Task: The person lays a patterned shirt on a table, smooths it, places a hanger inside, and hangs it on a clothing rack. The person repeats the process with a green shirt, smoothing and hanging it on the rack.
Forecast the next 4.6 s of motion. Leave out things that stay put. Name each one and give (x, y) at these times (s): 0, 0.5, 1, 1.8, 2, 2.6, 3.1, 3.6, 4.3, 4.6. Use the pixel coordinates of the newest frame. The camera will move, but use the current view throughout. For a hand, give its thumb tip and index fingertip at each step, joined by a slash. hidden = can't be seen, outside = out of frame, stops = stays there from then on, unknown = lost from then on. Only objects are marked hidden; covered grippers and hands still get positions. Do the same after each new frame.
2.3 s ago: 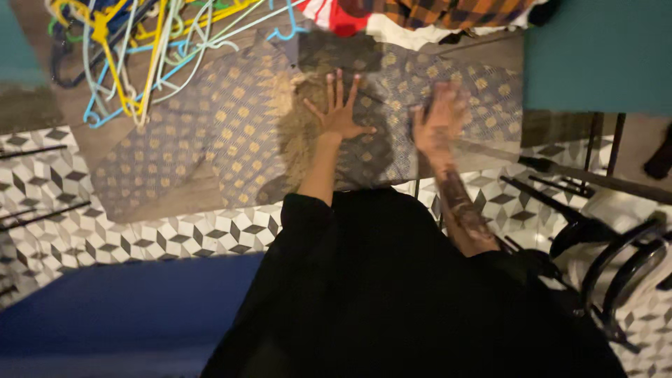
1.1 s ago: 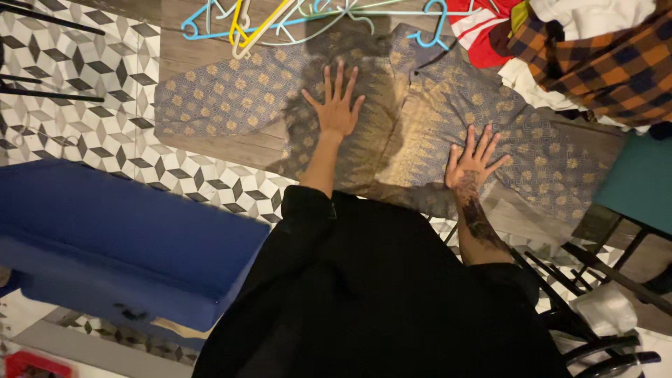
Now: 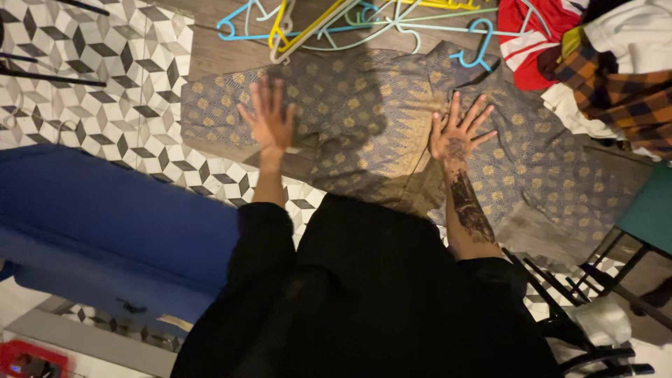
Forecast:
gray and gold patterned shirt: (420, 136) (416, 133) (419, 146) (440, 138) (437, 136) (435, 127) (436, 125) (426, 138) (422, 133) (424, 144)
light blue plastic hanger: (476, 53) (476, 53) (476, 53) (476, 53) (476, 53) (476, 53) (476, 53) (476, 53) (476, 53) (473, 72)
left hand: (294, 106)/(278, 79) (342, 119)/(323, 94) (351, 138)/(339, 112) (350, 114)/(337, 89) (413, 100)/(410, 68) (414, 89)/(423, 62) (414, 85)/(413, 49) (381, 114)/(389, 89) (383, 133)/(383, 100) (380, 139)/(382, 108)
right hand: (436, 113)/(458, 92) (436, 112)/(458, 92) (421, 156)/(464, 145) (495, 184)/(528, 180) (478, 129)/(512, 117) (491, 108)/(518, 89) (478, 75)/(502, 52) (462, 155)/(488, 135) (487, 86)/(502, 70) (492, 120)/(502, 111)

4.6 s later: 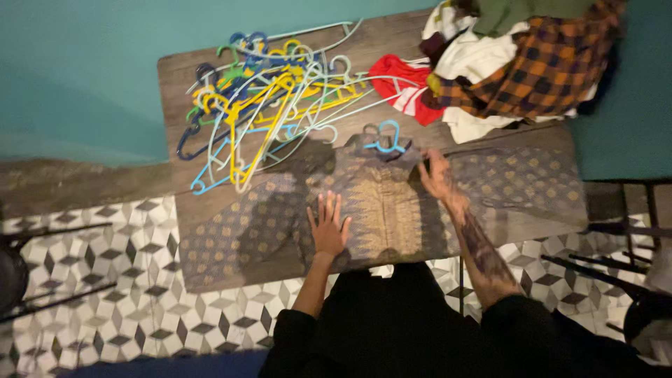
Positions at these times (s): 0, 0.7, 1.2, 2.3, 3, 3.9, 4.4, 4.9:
gray and gold patterned shirt: (383, 205) (415, 236) (573, 337) outside outside outside outside outside
light blue plastic hanger: (388, 143) (472, 239) (656, 360) outside outside outside outside outside
left hand: (349, 218)/(337, 196) (368, 218)/(370, 213) (569, 302)/(585, 280) (562, 249)/(559, 243) outside outside outside unknown
right hand: (420, 164)/(422, 155) (499, 281)/(509, 274) outside outside outside outside outside outside

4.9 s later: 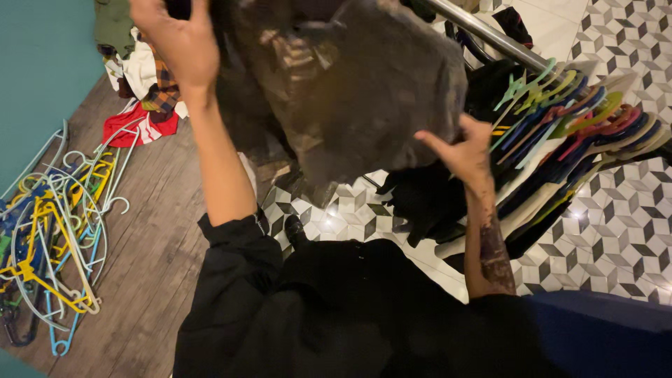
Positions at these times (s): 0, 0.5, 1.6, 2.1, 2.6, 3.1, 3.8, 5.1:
gray and gold patterned shirt: (341, 100) (342, 83) (387, 55) (403, 84) (396, 76) (393, 73) (374, 93) (348, 102)
light blue plastic hanger: (338, 1) (350, 2) outside (502, 52) (462, 34) (448, 30) (439, 53) (399, 80)
right hand: (417, 138)/(435, 122) (437, 90)/(465, 54) (501, 83)/(515, 78) (473, 132)/(483, 130) (453, 117)/(463, 120) (422, 95)/(433, 88) (395, 92)/(413, 83) (349, 93)/(368, 77)

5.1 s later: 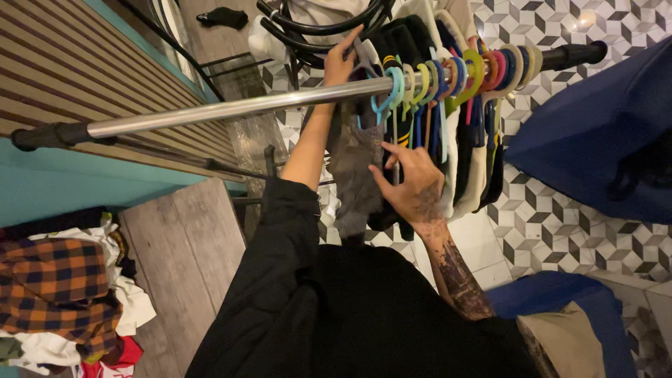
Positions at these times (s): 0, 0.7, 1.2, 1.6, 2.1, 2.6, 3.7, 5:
gray and gold patterned shirt: (357, 158) (347, 160) (365, 161) (394, 197) (469, 203) stops
light blue plastic hanger: (384, 100) (389, 118) (408, 119) (448, 131) (448, 131) hidden hidden hidden
green button-up shirt: (8, 349) (8, 349) (8, 349) (8, 349) (8, 349) (8, 349) (8, 349) (70, 301)
left hand: (354, 55)/(358, 27) (375, 165)/(381, 148) (378, 198)/(381, 190) (379, 244)/(377, 240) (389, 276)/(381, 265) (337, 345)/(331, 334) (103, 250)/(72, 255) (174, 328)/(166, 325)
right hand: (372, 165)/(385, 144) (372, 166)/(382, 137) (389, 166)/(399, 138) (426, 182)/(441, 152) (459, 283)/(460, 255) (401, 335)/(383, 314) (129, 240)/(80, 204) (130, 232)/(85, 206)

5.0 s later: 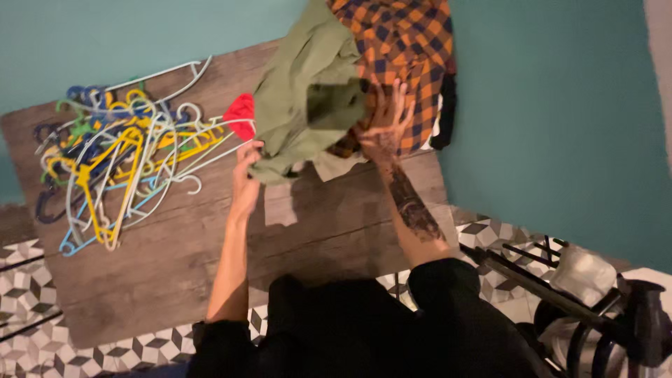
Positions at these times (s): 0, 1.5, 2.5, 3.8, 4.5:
green button-up shirt: (304, 94) (223, 284) (219, 280) (237, 285) (219, 299)
left hand: (264, 165)/(265, 156) (164, 309)/(172, 303) (197, 282)/(182, 260) (183, 286)/(190, 283) (186, 278)/(198, 275)
right hand: (351, 112)/(381, 82) (267, 302)/(284, 271) (235, 274)/(227, 257) (284, 252)/(295, 236) (222, 301)/(226, 295)

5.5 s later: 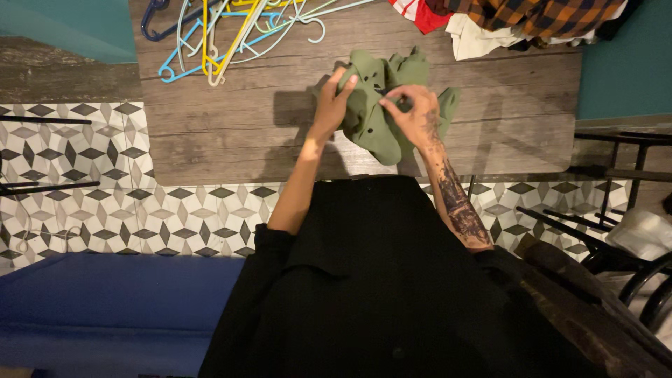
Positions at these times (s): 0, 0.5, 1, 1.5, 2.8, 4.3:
green button-up shirt: (383, 105) (378, 82) (394, 102) (371, 107) (370, 107) (365, 117)
left hand: (355, 77)/(358, 78) (328, 64)/(318, 47) (315, 59)/(303, 49) (326, 56)/(315, 44) (346, 165)/(336, 139) (303, 179)/(298, 178)
right hand: (381, 104)/(392, 93) (421, 83)/(424, 54) (499, 76)/(505, 59) (425, 60)/(437, 46) (418, 159)/(420, 149) (405, 187)/(436, 163)

